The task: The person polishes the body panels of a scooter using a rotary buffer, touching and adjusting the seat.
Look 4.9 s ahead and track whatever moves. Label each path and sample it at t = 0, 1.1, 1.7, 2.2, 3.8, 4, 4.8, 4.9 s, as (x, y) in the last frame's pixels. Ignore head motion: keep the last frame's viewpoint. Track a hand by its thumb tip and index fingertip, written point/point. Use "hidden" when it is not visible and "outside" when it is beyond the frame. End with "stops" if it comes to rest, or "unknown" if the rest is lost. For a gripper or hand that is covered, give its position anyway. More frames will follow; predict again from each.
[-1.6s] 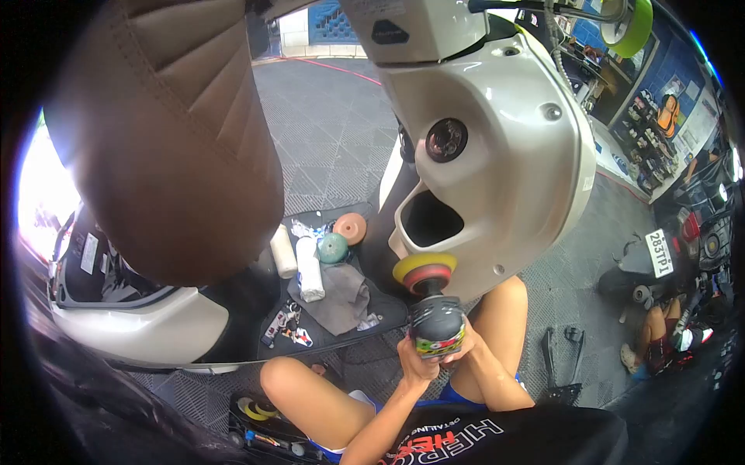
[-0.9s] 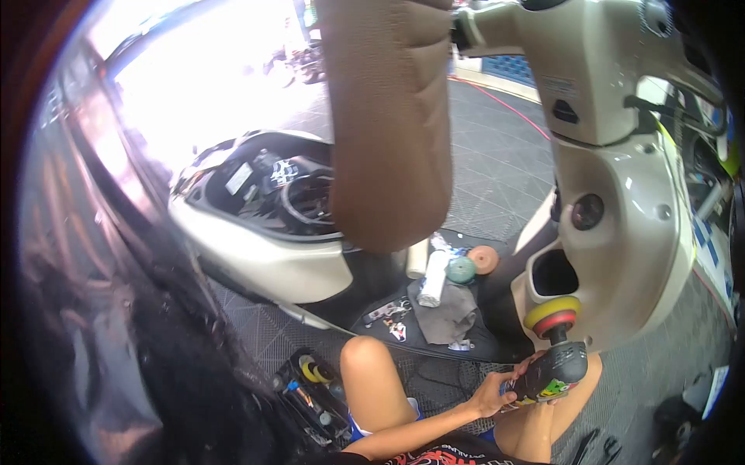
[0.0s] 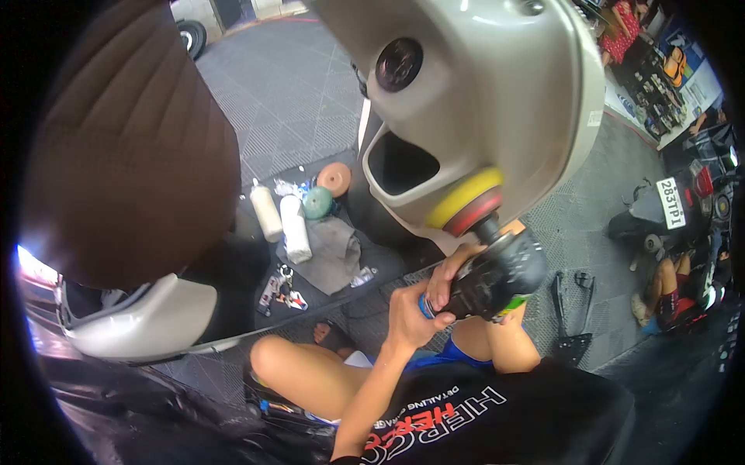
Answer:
sticker-covered rotary buffer with yellow pad: (491, 262) (443, 268) (555, 290) (547, 291) hidden (595, 298) (623, 260) (530, 231)
brown scooter seat: (128, 157) (128, 157) (128, 157) (103, 158) hidden (107, 228) stops
left hand: (459, 318)/(429, 303) (459, 325)/(440, 272) (194, 282)/(72, 318) unknown
right hand: (503, 328)/(444, 272) (435, 328)/(397, 280) (531, 330)/(491, 292) (572, 311)/(545, 285) unknown

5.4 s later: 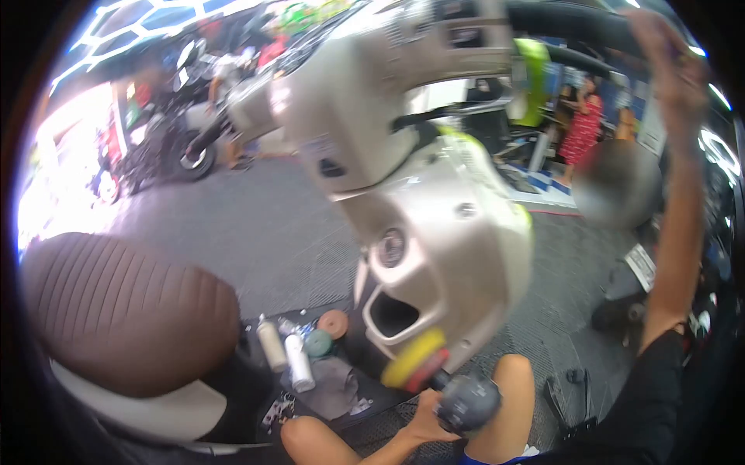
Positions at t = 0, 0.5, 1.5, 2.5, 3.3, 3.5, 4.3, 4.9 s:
sticker-covered rotary buffer with yellow pad: (456, 393) (463, 396) outside outside hidden hidden hidden hidden
left hand: (468, 432)/(468, 391) (481, 432)/(466, 368) unknown
right hand: (646, 34)/(630, 18) (662, 47)/(647, 59) unknown

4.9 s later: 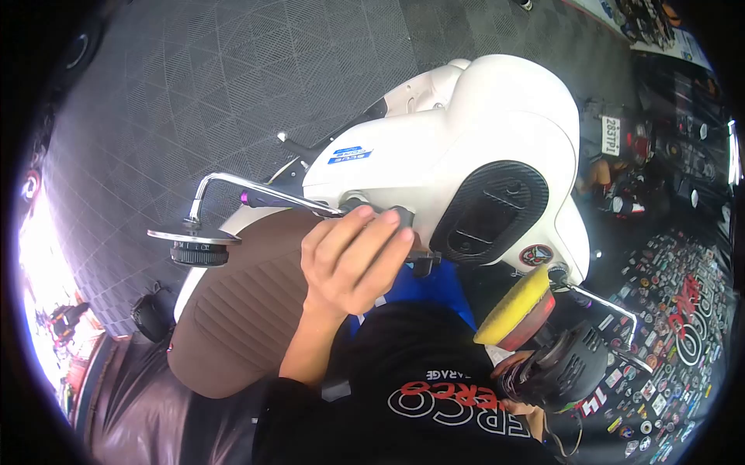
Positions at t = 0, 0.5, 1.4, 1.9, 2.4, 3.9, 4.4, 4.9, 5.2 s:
sticker-covered rotary buffer with yellow pad: (553, 355) (525, 348) (536, 317) (563, 311) (589, 267) (596, 258) (575, 277) (559, 292) (524, 311)
black phone holder: (410, 242) (402, 253) (384, 243) stops
left hand: (399, 235)/(400, 232) (391, 249)/(409, 222) (517, 385)/(532, 339) (526, 322)/(559, 325) (538, 261)/(593, 283) (536, 252)/(603, 262) (521, 280)/(586, 295) (498, 298)/(577, 314) (477, 326)/(557, 333)
right hand: (509, 398)/(515, 351) (512, 389)/(518, 340) (487, 387)/(503, 343) (492, 375)/(533, 336) (519, 346)/(567, 305) (527, 343)/(567, 297) (523, 358)/(567, 317) (519, 369)/(568, 325) (511, 391)/(546, 355)

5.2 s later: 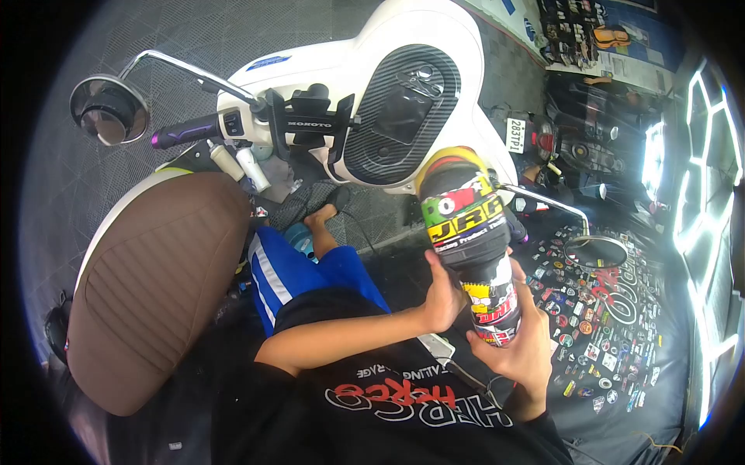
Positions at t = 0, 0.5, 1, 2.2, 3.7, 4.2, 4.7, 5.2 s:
sticker-covered rotary buffer with yellow pad: (468, 230) (473, 230) (424, 249) (398, 242) (404, 228) (404, 225) (413, 225) (400, 235)
beaded chain: hidden hidden hidden hidden (449, 202) (506, 196) (539, 183) (530, 186)
left hand: (420, 248)/(509, 252) (425, 247)/(500, 252) (445, 314)/(446, 274) (412, 291)/(401, 247) (452, 218)/(433, 216) (501, 196)/(492, 188) (546, 163)/(539, 153) (534, 168)/(526, 156)
right hand: (475, 333)/(503, 282) (456, 325)/(479, 280) (413, 317)/(427, 283) (377, 288)/(388, 259) (398, 264)/(382, 258) (395, 267)/(379, 262) (406, 287)/(397, 265) (393, 295)/(382, 274)

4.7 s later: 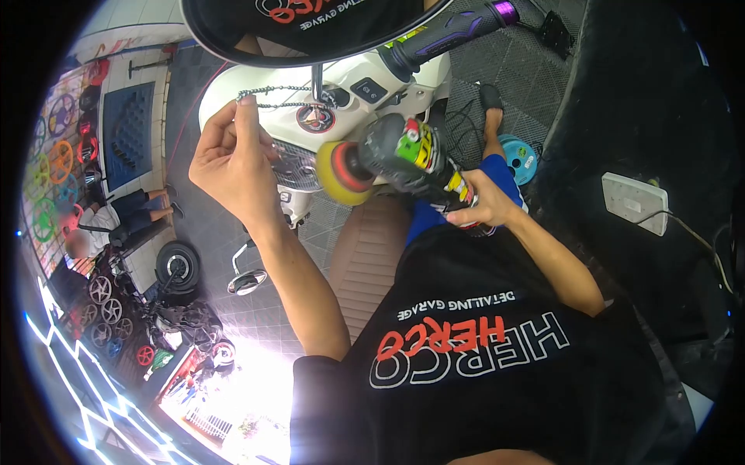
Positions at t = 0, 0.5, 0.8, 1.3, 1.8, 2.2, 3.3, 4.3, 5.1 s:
sticker-covered rotary buffer with yellow pad: (407, 160) (415, 174) (426, 148) (421, 159) (402, 186) (405, 185) (428, 197) (413, 202) (464, 135)
beaded chain: (279, 96) (274, 131) (278, 127) (273, 132) (276, 104) (298, 92) stops
left hand: (248, 98)/(247, 101) (248, 136)/(247, 135) (246, 133)/(248, 133) (241, 137)/(244, 137) (239, 80)/(241, 75) (260, 92)/(259, 85) (491, 254)/(483, 199) (487, 231)/(473, 178) (522, 243)/(530, 157)
right hand: (450, 220)/(444, 197) (449, 233)/(444, 212) (450, 194)/(447, 189) (451, 214)/(444, 205) (444, 247)/(440, 219) (438, 247)/(442, 211) (477, 247)/(488, 196) (472, 228)/(481, 184) (518, 213)/(545, 152)

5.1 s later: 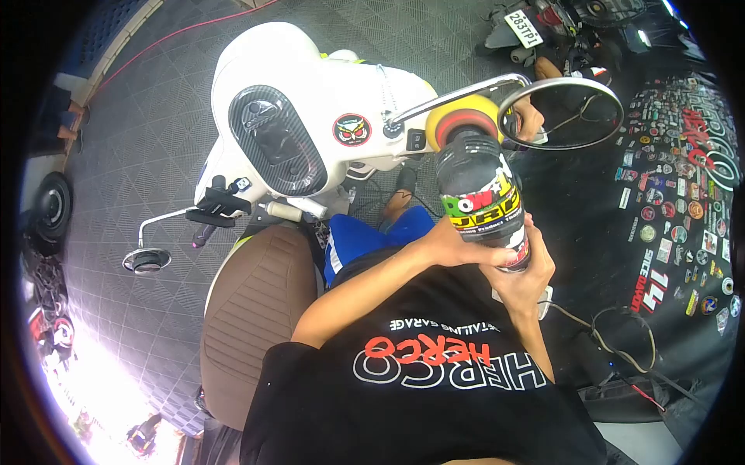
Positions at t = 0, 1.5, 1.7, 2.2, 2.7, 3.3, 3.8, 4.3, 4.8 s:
sticker-covered rotary buffer with yellow pad: (480, 188) (483, 191) (474, 205) (444, 213) (489, 178) (487, 176) (430, 211) (384, 179) (364, 162)
left hand: (510, 259)/(521, 214) (507, 264)/(514, 219) (500, 271)/(503, 225) (484, 272)/(483, 231) (520, 257)/(521, 207) (518, 254)/(520, 206) (466, 272)/(462, 227) (431, 245)/(420, 198) (399, 236)/(407, 177)
right hand: (489, 250)/(521, 215) (487, 264)/(515, 224) (481, 272)/(502, 234) (467, 277)/(484, 236) (492, 262)/(517, 221) (489, 259)/(512, 224) (446, 276)/(462, 242) (394, 264)/(417, 217) (388, 271)/(398, 195)

